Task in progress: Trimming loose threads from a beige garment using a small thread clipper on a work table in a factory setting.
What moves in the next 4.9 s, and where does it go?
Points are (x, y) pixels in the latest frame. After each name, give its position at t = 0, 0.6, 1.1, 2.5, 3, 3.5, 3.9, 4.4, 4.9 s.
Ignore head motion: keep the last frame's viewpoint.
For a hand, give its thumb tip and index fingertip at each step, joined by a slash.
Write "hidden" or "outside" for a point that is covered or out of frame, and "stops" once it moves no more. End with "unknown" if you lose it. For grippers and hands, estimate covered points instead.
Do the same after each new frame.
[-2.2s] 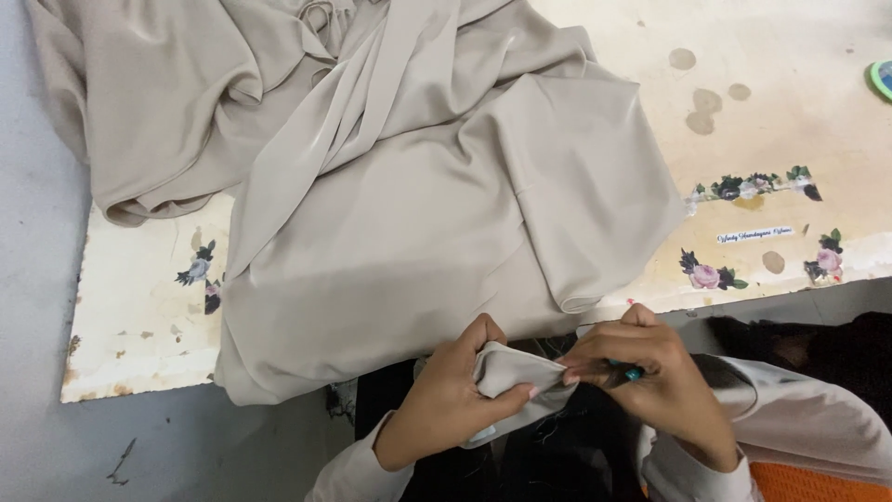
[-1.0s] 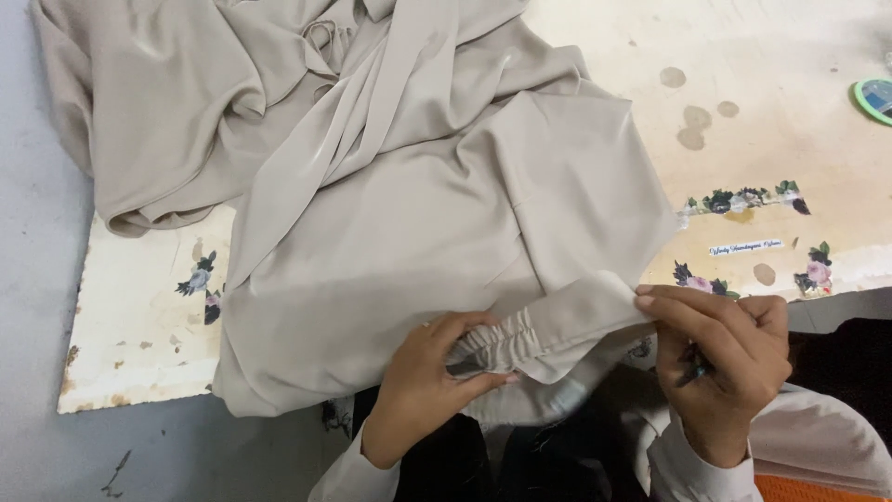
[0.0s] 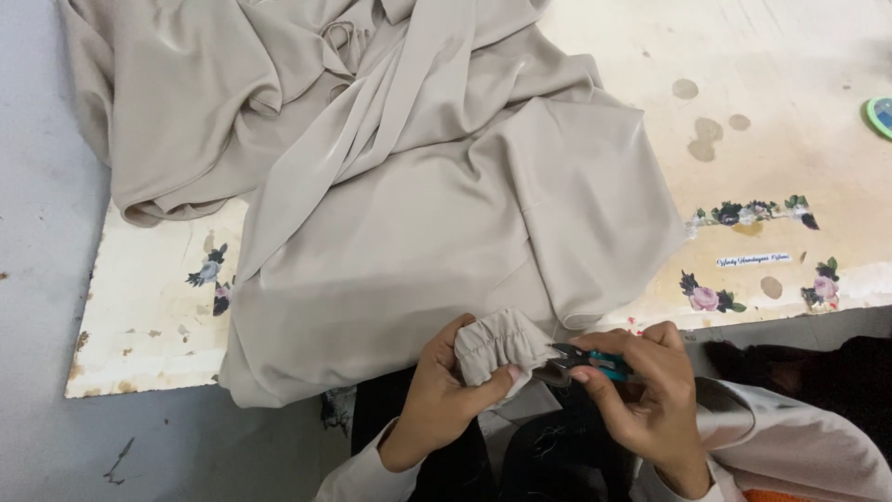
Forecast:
teal and black thread clipper: (588, 360) (582, 360) (574, 357) (679, 350) (725, 304) (650, 390) (639, 384) (811, 370) (632, 395)
left hand: (519, 368)/(504, 354) (523, 386)/(515, 360) (518, 389)/(508, 371) (511, 362)/(496, 351) (448, 340)/(468, 310) (491, 333)/(518, 318) (484, 328)/(518, 325) (381, 314)/(418, 295) (455, 327)/(502, 301)
right hand: (571, 370)/(575, 349) (566, 363)/(574, 352) (554, 362)/(559, 350) (654, 319)/(658, 317) (672, 272)/(677, 281) (592, 348)/(597, 330) (607, 365)/(595, 368) (794, 330)/(791, 331) (581, 380)/(583, 374)

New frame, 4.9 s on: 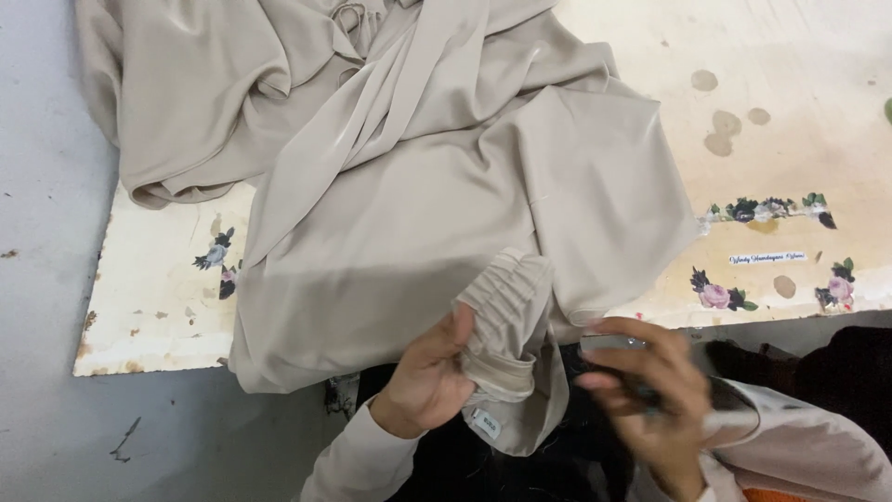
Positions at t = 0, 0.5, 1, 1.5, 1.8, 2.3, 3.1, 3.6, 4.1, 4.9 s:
teal and black thread clipper: (641, 390) (619, 394) (679, 406) (630, 432) (581, 460) (558, 366) (607, 376) (594, 369) (583, 363) (567, 362)
left hand: (463, 316)/(511, 292) (487, 323)/(524, 298) (518, 341)/(501, 308) (507, 318)/(496, 266) (504, 319)/(482, 263) (508, 325)/(485, 261) (522, 345)/(482, 248) (507, 342)/(425, 235) (501, 346)/(437, 242) (506, 346)/(436, 251)
right hand: (589, 374)/(591, 368) (561, 369)/(559, 365) (627, 373)/(623, 379) (534, 410)/(540, 383) (520, 433)/(515, 426) (543, 359)/(543, 348) (540, 366)/(555, 352) (721, 440)/(684, 456) (566, 376)/(569, 344) (559, 359)/(567, 349)

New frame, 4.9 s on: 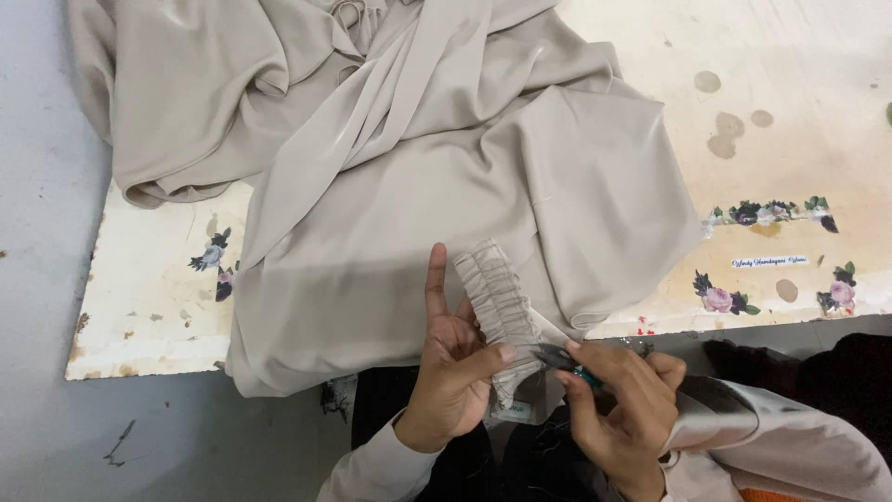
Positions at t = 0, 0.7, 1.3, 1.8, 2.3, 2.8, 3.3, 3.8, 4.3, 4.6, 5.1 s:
teal and black thread clipper: (571, 364) (566, 358) (571, 417) (556, 365) (563, 368) (569, 370) (566, 361) (570, 362) (563, 359) (555, 353) (569, 412)
left hand: (510, 348)/(438, 251) (498, 332)/(443, 247) (493, 327)/(434, 250) (489, 322)/(441, 244) (490, 324)/(444, 248) (485, 324)/(443, 253) (483, 325)/(442, 253) (483, 326)/(445, 252) (486, 326)/(457, 262) (486, 329)/(448, 256) (497, 333)/(452, 256)
right hand: (564, 361)/(571, 351) (565, 356)/(567, 349) (541, 392)/(535, 393) (553, 369)/(568, 352) (528, 379)/(538, 367) (552, 369)/(574, 352) (549, 362)/(572, 346) (553, 361)/(577, 346) (553, 361)/(577, 352) (560, 361)/(571, 353) (555, 371)/(537, 363)

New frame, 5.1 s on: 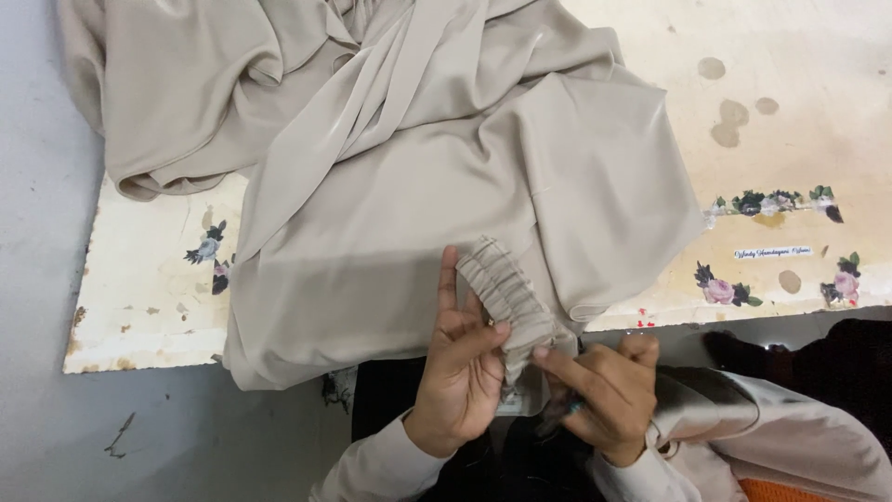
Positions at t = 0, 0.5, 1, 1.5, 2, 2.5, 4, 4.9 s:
teal and black thread clipper: (573, 409) (592, 447) (572, 403) (537, 360) (551, 382) (565, 406) (633, 356) (586, 352)
left hand: (499, 329)/(454, 251) (498, 322)/(452, 247) (490, 313)/(456, 246) (497, 322)/(464, 251) (495, 319)/(460, 251) (492, 322)/(456, 249) (533, 330)/(540, 351) (516, 334)/(538, 339)
right hand: (558, 367)/(540, 359) (536, 417)/(537, 403) (524, 397)/(543, 372) (536, 360)/(548, 345) (533, 381)/(548, 367) (528, 412)/(548, 375) (578, 331)/(598, 323) (578, 358)/(595, 337)

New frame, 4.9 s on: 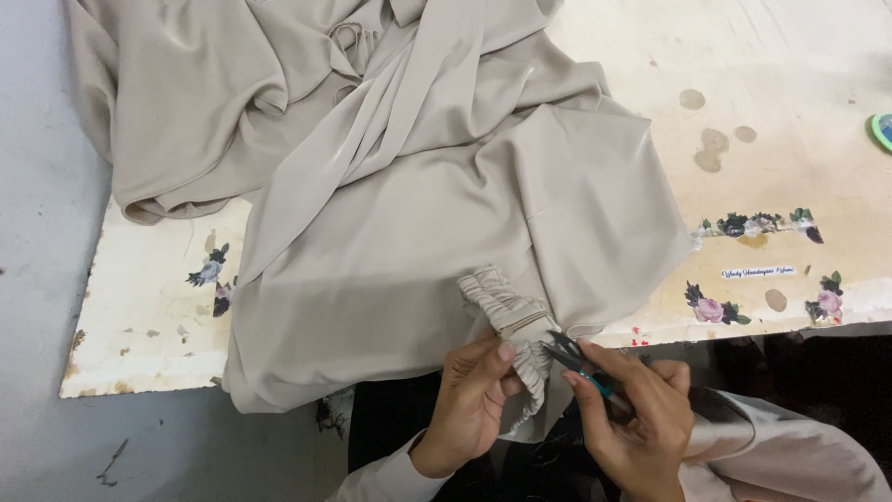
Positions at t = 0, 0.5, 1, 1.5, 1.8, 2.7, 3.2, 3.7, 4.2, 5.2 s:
teal and black thread clipper: (578, 363) (572, 366) (555, 366) (594, 383) (639, 441) (601, 404) (686, 415) (656, 359) (616, 356) (587, 369)
left hand: (510, 346)/(531, 351) (507, 349)/(530, 353) (507, 352)/(534, 351) (507, 345)/(516, 351) (491, 325)/(494, 320) (479, 354)/(486, 336) (507, 338)/(518, 333) (541, 375)/(515, 363) (541, 377)/(514, 365) (519, 356)/(509, 326)
right hand: (571, 369)/(586, 348) (564, 368)/(577, 358) (560, 370)/(565, 360) (557, 358)/(558, 341) (588, 410)/(581, 416) (522, 427)/(582, 368) (631, 397)/(624, 399) (612, 372)/(643, 330) (597, 355)/(598, 352) (581, 368)/(583, 348)

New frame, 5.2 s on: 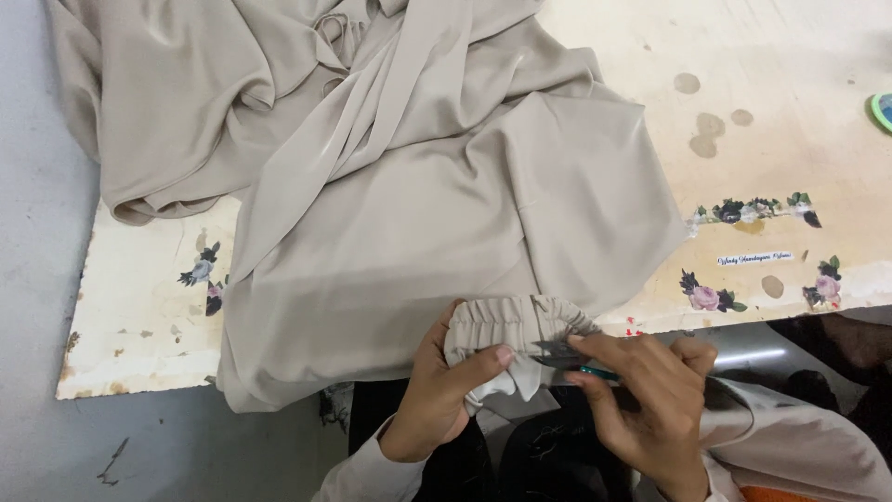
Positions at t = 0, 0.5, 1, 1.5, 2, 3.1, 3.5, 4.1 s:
teal and black thread clipper: (577, 363) (594, 356) (666, 405) (577, 344) (606, 358) (584, 383) (571, 377) (577, 364)
left hand: (510, 351)/(499, 321) (512, 356)/(499, 328) (485, 322)/(467, 321) (499, 338)/(471, 338) (505, 347)/(463, 357) (499, 345)/(472, 345) (503, 352)/(476, 353) (475, 317)/(450, 321)
right hand: (571, 361)/(573, 342) (586, 356)/(591, 340) (607, 367)/(603, 378) (571, 340)/(565, 330) (566, 360)/(583, 327) (550, 375)/(548, 368) (553, 346)/(532, 336) (547, 382)/(564, 359)

